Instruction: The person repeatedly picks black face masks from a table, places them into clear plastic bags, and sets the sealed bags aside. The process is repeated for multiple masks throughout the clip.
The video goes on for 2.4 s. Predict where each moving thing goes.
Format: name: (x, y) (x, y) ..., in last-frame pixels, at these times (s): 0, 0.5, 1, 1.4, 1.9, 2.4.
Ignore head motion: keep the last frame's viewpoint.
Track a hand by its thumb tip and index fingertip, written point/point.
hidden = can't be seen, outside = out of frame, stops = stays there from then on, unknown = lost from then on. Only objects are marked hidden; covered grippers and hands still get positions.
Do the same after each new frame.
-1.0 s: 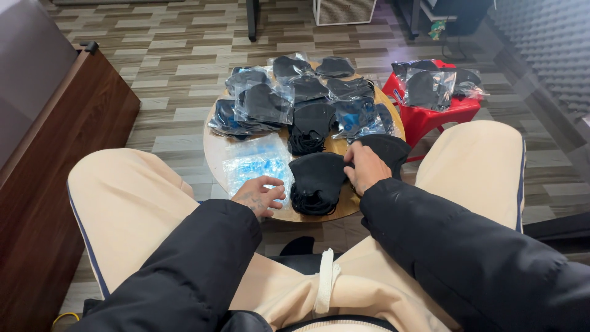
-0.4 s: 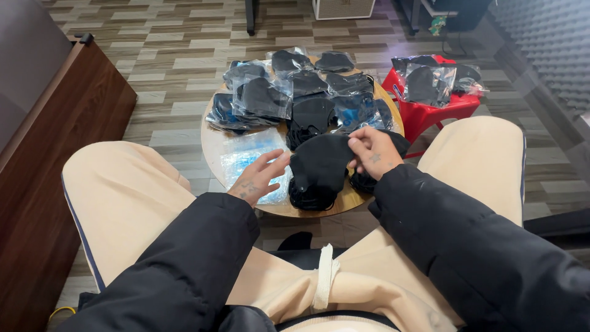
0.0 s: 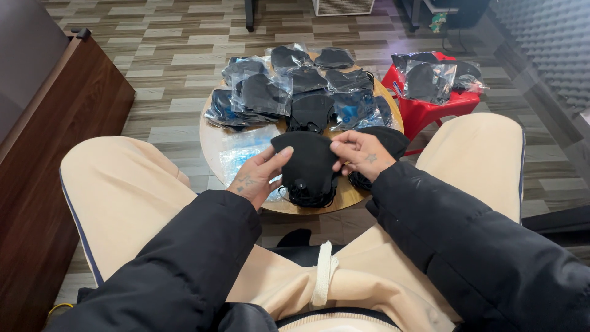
black face mask: (305, 157) (275, 173) (277, 174) (279, 175) (278, 175) (281, 180)
left hand: (293, 151)/(287, 144) (263, 163)/(251, 170) (274, 166)/(260, 171) stops
right hand: (333, 147)/(331, 145) (334, 169)/(334, 162) (334, 173)/(334, 166) (331, 177)/(329, 169) (337, 168)/(344, 163) (338, 167)/(344, 160)

